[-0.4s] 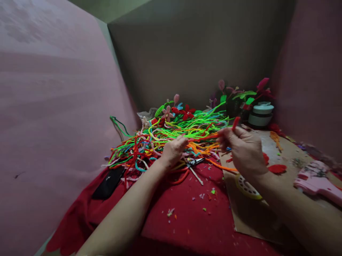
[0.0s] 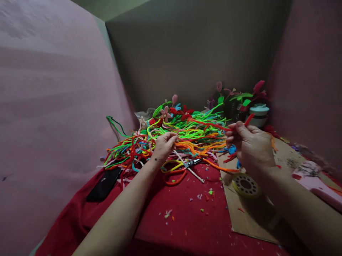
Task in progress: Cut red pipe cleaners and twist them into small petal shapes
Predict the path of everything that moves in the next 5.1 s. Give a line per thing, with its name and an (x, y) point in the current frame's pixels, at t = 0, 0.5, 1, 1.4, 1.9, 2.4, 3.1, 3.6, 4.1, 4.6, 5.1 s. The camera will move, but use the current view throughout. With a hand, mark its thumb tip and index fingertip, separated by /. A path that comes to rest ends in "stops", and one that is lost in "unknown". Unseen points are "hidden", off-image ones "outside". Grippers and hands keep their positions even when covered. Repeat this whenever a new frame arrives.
red pipe cleaner: (220, 127) (203, 141) (201, 140) (200, 140) (226, 152) (259, 186) (259, 203) (257, 189) (263, 191) (263, 191) (259, 181)
scissors with red and yellow handles: (185, 166) (185, 166) (185, 166) (185, 166) (185, 166) (185, 166) (185, 166) (186, 165) (184, 159) (184, 154) (186, 155)
left hand: (178, 136)/(179, 138) (180, 134)/(181, 134) (172, 132)/(175, 133) (172, 132)/(174, 135) (188, 142)/(191, 142) (198, 152)/(199, 153) (196, 152)/(193, 159) (175, 170)/(180, 167) (178, 163)/(185, 157) (173, 157)/(182, 151) (178, 158)/(185, 152)
right hand: (235, 121)/(233, 127) (220, 134)/(217, 137) (220, 135)/(215, 135) (227, 128)/(222, 130) (228, 131)/(218, 129) (199, 159)/(204, 162) (200, 160)/(203, 163) (207, 152)/(213, 155) (211, 149)/(219, 154) (207, 152)/(210, 154) (208, 155)/(218, 160)

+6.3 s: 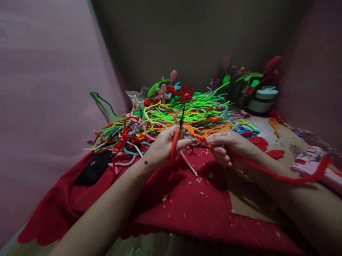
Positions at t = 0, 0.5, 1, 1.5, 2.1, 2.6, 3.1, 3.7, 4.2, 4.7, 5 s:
red pipe cleaner: (270, 174) (221, 124) (230, 126) (222, 128) (237, 119) (229, 122) (226, 123) (223, 125) (231, 120) (219, 119) (230, 111)
scissors with red and yellow handles: (180, 129) (178, 129) (180, 130) (181, 132) (191, 141) (191, 142) (193, 143) (193, 145) (187, 137) (187, 135) (188, 134)
left hand: (193, 140)/(189, 138) (195, 140)/(190, 133) (196, 141)/(190, 136) (195, 141)/(192, 137) (184, 150)/(191, 135) (185, 152)/(191, 136) (184, 152)/(192, 139) (188, 152)/(194, 145) (189, 147)/(190, 145) (204, 148)/(197, 136) (205, 146)/(195, 131)
right hand: (207, 142)/(214, 146) (210, 141)/(209, 139) (200, 141)/(200, 145) (204, 137)/(205, 140) (212, 131)/(216, 137) (211, 136)/(213, 139) (213, 136)/(215, 138) (213, 138)/(216, 140) (210, 132)/(216, 138) (198, 145)/(202, 149) (199, 144)/(202, 150)

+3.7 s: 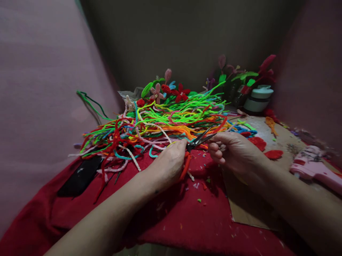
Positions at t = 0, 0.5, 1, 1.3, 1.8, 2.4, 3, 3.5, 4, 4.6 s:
red pipe cleaner: (221, 126) (229, 120) (216, 120) (228, 111) (217, 113) (246, 96) (235, 99) (234, 100) (237, 103) (219, 113)
scissors with red and yellow handles: (189, 147) (182, 139) (181, 138) (183, 137) (175, 133) (188, 146) (189, 146) (189, 147) (179, 140) hidden
left hand: (184, 156)/(190, 148) (184, 150)/(187, 147) (200, 151)/(193, 138) (202, 149)/(191, 133) (192, 145)/(188, 137) (182, 155)/(189, 144) (180, 157)/(189, 143) (180, 155)/(189, 146) (177, 150)/(177, 149) (200, 149)/(197, 155)
right hand: (210, 140)/(213, 142) (207, 134)/(214, 140) (195, 148)/(199, 153) (195, 148)/(199, 153) (200, 143)/(199, 143) (209, 133)/(210, 133) (206, 136)/(209, 135) (207, 136)/(208, 136) (209, 131)/(215, 131) (200, 145)/(205, 143)

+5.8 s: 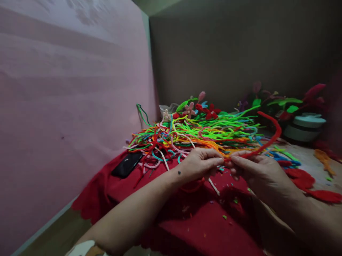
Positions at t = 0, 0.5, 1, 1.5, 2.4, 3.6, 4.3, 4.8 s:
red pipe cleaner: (269, 144) (265, 144) (262, 142) (260, 145) (257, 146) (273, 144) (279, 135) (285, 132)
scissors with red and yellow handles: (206, 178) (206, 178) (206, 178) (206, 178) (206, 178) (206, 178) (204, 167) (202, 151)
left hand: (227, 161)/(227, 166) (229, 167)/(225, 165) (227, 167)/(224, 168) (230, 173)/(221, 171) (223, 166)/(222, 165) (225, 161)/(222, 161) (198, 173)/(200, 167) (201, 158)/(203, 154)
right hand: (232, 157)/(232, 158) (226, 160)/(230, 165) (227, 161)/(228, 163) (225, 163)/(227, 164) (227, 161)/(229, 161) (229, 160)/(229, 159) (239, 150)/(242, 150) (241, 149)/(241, 149)

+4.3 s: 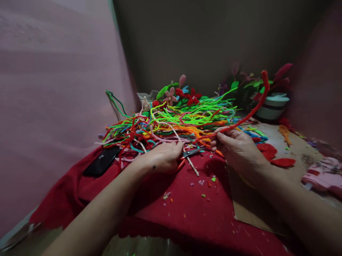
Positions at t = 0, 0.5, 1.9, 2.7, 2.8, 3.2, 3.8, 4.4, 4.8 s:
red pipe cleaner: (249, 116) (254, 112) (240, 119) (255, 108) (253, 106) (246, 106) (247, 110) (242, 128) (226, 147)
scissors with red and yellow handles: (184, 156) (181, 139) (193, 137) (196, 146) (197, 147) (196, 147) (196, 147) (160, 166) (160, 166)
left hand: (179, 162)/(182, 156) (180, 146)/(183, 142) (202, 152)/(198, 136) (190, 154)/(197, 148) (190, 154)/(197, 148) unknown
right hand: (215, 134)/(217, 134) (216, 133)/(217, 134) (206, 143)/(208, 143) (217, 135)/(220, 131) (216, 135)/(221, 132) (217, 136)/(223, 131) (217, 136)/(224, 128) (214, 139)/(213, 139) (242, 128)/(240, 131)

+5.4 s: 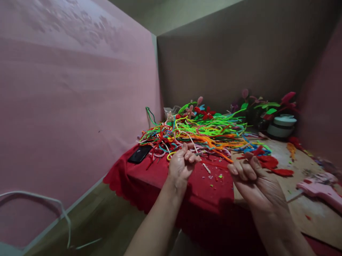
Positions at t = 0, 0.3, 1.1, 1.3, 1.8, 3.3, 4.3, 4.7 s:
red pipe cleaner: (220, 152) (216, 149) (220, 148) (219, 143) (217, 133) (215, 136) (213, 137) (213, 140)
left hand: (187, 141)/(192, 146) (182, 136)/(187, 137) (218, 145)/(218, 147) (220, 138)/(218, 141) (224, 134)/(224, 136) (217, 134)/(216, 136) (221, 142)/(218, 145) (220, 142)/(215, 145)
right hand: (250, 154)/(253, 159) (245, 149)/(248, 155) (227, 146)/(227, 144) (226, 142)/(225, 139) (217, 143)/(215, 143) (215, 148)/(216, 152) stops

